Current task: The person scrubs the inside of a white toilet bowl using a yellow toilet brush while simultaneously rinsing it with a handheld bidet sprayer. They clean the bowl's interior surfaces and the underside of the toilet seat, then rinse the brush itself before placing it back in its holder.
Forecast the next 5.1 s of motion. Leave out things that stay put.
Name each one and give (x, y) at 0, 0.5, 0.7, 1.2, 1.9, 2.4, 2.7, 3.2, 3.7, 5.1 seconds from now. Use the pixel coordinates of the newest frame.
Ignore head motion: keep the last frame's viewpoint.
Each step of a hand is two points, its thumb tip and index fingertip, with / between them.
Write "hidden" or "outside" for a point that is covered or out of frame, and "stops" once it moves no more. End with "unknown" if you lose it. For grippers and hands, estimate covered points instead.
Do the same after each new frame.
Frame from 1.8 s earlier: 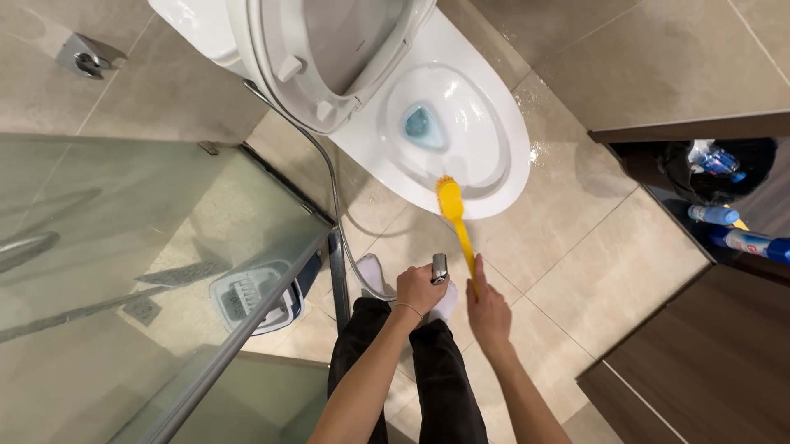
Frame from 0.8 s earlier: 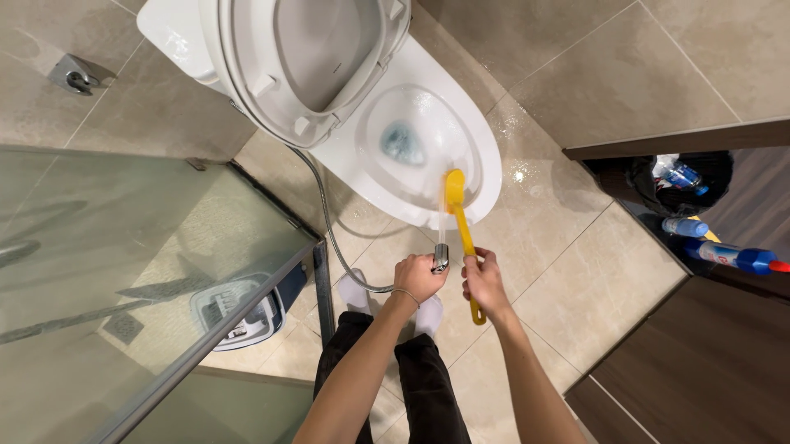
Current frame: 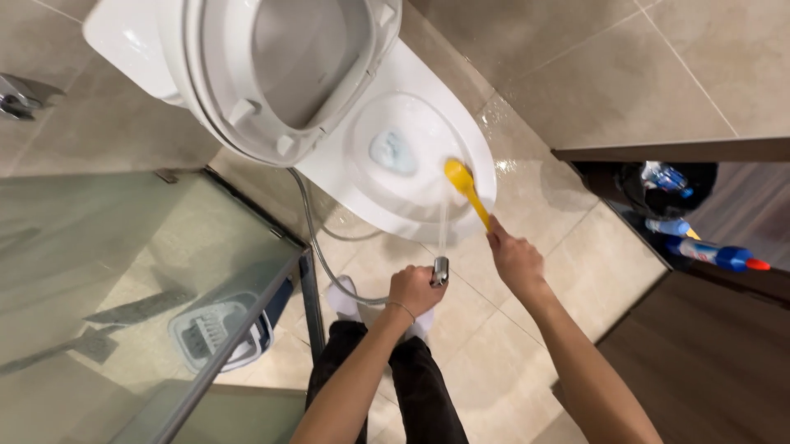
yellow toilet brush: (474, 199) (487, 228) (502, 237) (521, 237) (491, 143) (431, 114) (426, 91) (469, 141) (498, 196) (436, 204)
chrome bidet sprayer with hose: (439, 273) (464, 279) (471, 282) (478, 277) (471, 225) (433, 201) (412, 200) (432, 223) (466, 267) (425, 263)
left hand: (441, 285)/(429, 293) (463, 292)/(453, 297) (471, 295)/(460, 301) (479, 291)/(469, 298) (472, 238)/(462, 243) (437, 215)/(427, 222) (421, 211)/(409, 223) (441, 233)/(427, 244) (467, 282)/(455, 288) (426, 275)/(414, 280)
right hand: (487, 235)/(489, 219) (505, 289)/(508, 266) (520, 294)/(521, 274) (533, 296)/(535, 276) (492, 195)/(494, 177) (446, 160)/(449, 143) (439, 138)/(441, 122) (473, 194)/(480, 178) (501, 244)/(507, 227) (456, 224)/(446, 223)

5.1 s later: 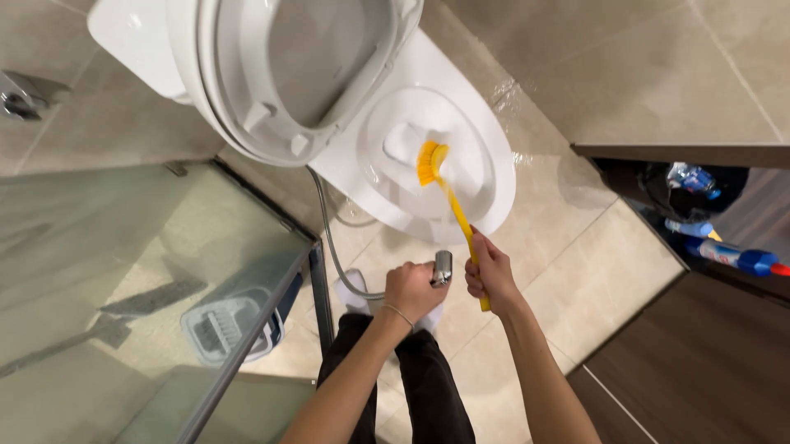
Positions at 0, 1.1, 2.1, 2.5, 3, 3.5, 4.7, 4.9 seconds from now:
yellow toilet brush: (456, 210) (471, 248) (476, 226) (455, 228) (421, 225) (367, 234) (454, 266) (460, 272)
chrome bidet sprayer with hose: (442, 270) (430, 271) (454, 272) (423, 274) (385, 255) (341, 270) (404, 317) (419, 326)
left hand: (443, 283)/(430, 287) (437, 283)/(424, 293) (456, 287)/(446, 293) (429, 289)/(419, 297) (393, 268)/(384, 277) (349, 276)/(341, 295) (408, 329)/(393, 339) (422, 335)/(409, 345)
right hand: (477, 233)/(466, 230) (490, 271)/(475, 272) (489, 270)/(492, 249) (464, 266)/(468, 249) (432, 253)/(433, 242) (386, 284)/(388, 260) (455, 331)/(464, 307) (459, 337)/(468, 312)

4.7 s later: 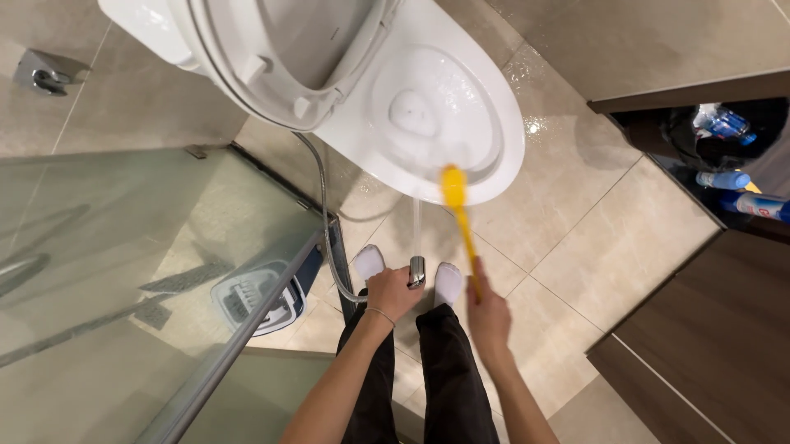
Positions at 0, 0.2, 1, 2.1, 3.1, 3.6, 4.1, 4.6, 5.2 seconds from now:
yellow toilet brush: (462, 220) (468, 226) (477, 231) (475, 264) (581, 366) (572, 344) (553, 284) (534, 238) (497, 132)
chrome bidet sprayer with hose: (416, 273) (430, 280) (443, 285) (412, 278) (445, 316) (490, 301) (493, 275) (481, 262) (438, 267)
left hand: (420, 283)/(406, 293) (434, 289)/(422, 299) (443, 295)/(431, 302) (416, 292)/(403, 300) (444, 325)/(438, 337) (486, 311)/(475, 321) (490, 284)/(479, 290) (481, 270)/(470, 278) (439, 280)/(427, 285)
right hand: (466, 283)/(475, 260) (470, 288)/(479, 264) (491, 255)/(483, 251) (488, 305)/(480, 294) (581, 415)/(561, 399) (569, 391)/(551, 377) (546, 324)/(532, 319) (531, 280)/(539, 264) (515, 174)/(516, 152)

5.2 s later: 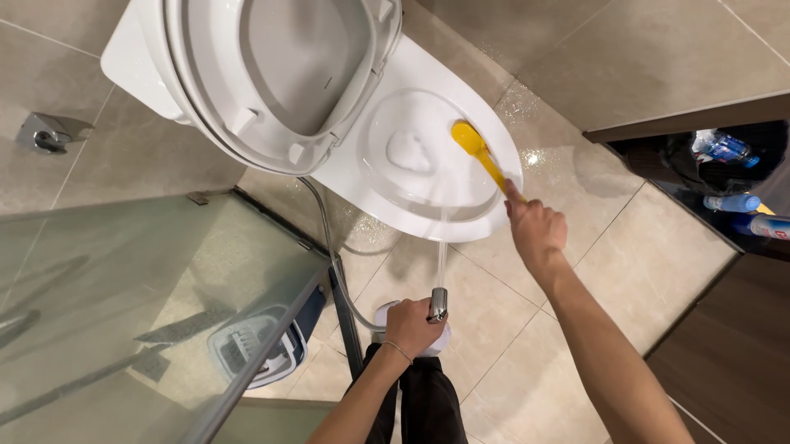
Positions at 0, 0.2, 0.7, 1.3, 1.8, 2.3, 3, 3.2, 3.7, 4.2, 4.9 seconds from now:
yellow toilet brush: (489, 165) (491, 210) (493, 218) (507, 233) (534, 252) (511, 257) (497, 172) (450, 123) (364, 174) (367, 156) (355, 157)
chrome bidet sprayer with hose: (437, 306) (440, 286) (467, 274) (484, 249) (483, 228) (430, 193) (384, 206) (366, 209) (346, 245) (337, 249) (333, 250)
left hand: (438, 319)/(426, 325) (444, 297)/(429, 304) (476, 289)/(460, 293) (493, 260)/(477, 269) (488, 237)/(479, 254) (439, 203)/(426, 220) (392, 215)/(381, 234) (375, 218)/(368, 236) (360, 251)/(344, 268) (346, 256)/(335, 271) (343, 257)/(331, 275)
right hand: (510, 206)/(509, 185) (509, 252)/(509, 233) (508, 254)/(498, 247) (523, 267)/(512, 262) (535, 291)/(542, 273) (514, 302)/(522, 281) (493, 221)/(506, 206) (451, 170)/(461, 147) (365, 212)/(373, 200) (360, 208)/(373, 188) (351, 213)/(362, 190)

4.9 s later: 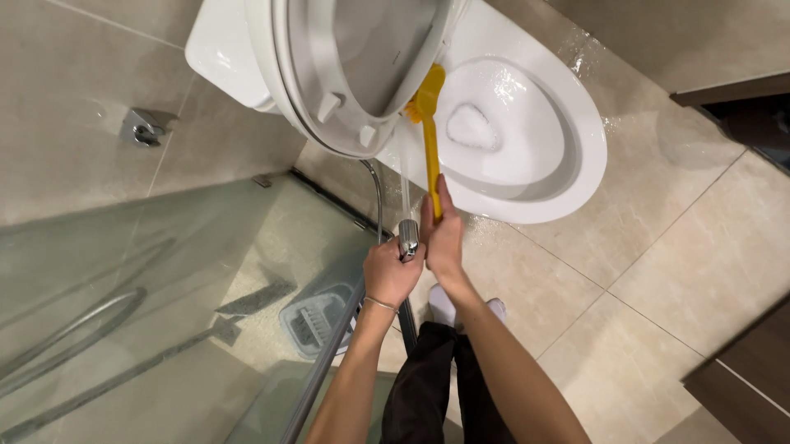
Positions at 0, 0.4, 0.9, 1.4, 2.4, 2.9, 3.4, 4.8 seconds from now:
yellow toilet brush: (431, 142) (415, 191) (565, 246) (579, 254) (459, 238) (427, 233) (413, 229) (378, 96)
chrome bidet sprayer with hose: (409, 241) (405, 262) (484, 297) (531, 289) (410, 241) (397, 239) (377, 250) (346, 237)
left hand: (419, 248)/(407, 266) (418, 268)/(405, 286) (494, 309)/(473, 315) (536, 304)/(524, 310) (435, 242)/(431, 247) (414, 241)/(414, 256) (396, 252)/(396, 267) (364, 245)/(355, 288)
right hand: (427, 202)/(436, 177) (421, 260)/(428, 231) (562, 315)/(570, 287) (590, 319)/(612, 285) (474, 274)/(478, 242) (451, 278)/(457, 243) (437, 272)/(440, 241) (395, 235)/(411, 174)

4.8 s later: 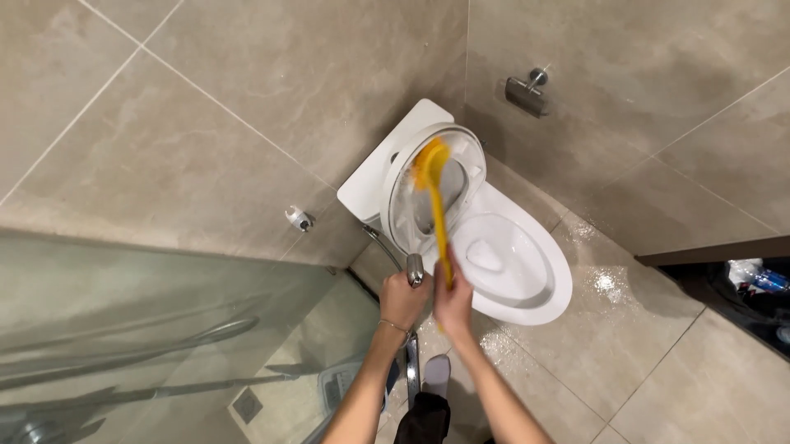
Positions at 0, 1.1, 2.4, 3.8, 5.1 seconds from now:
yellow toilet brush: (438, 216) (483, 214) (456, 247) (424, 289) (561, 387)
chrome bidet sprayer with hose: (415, 270) (473, 226) (468, 274) (420, 303) (425, 286)
left hand: (421, 276)/(414, 294) (483, 237)/(473, 249) (475, 281)/(467, 287) (433, 309)/(426, 321) (436, 300)/(430, 318)
right hand: (437, 266)/(446, 245) (482, 233)/(488, 226) (461, 263)/(473, 251) (413, 329)/(424, 316) outside/(573, 424)

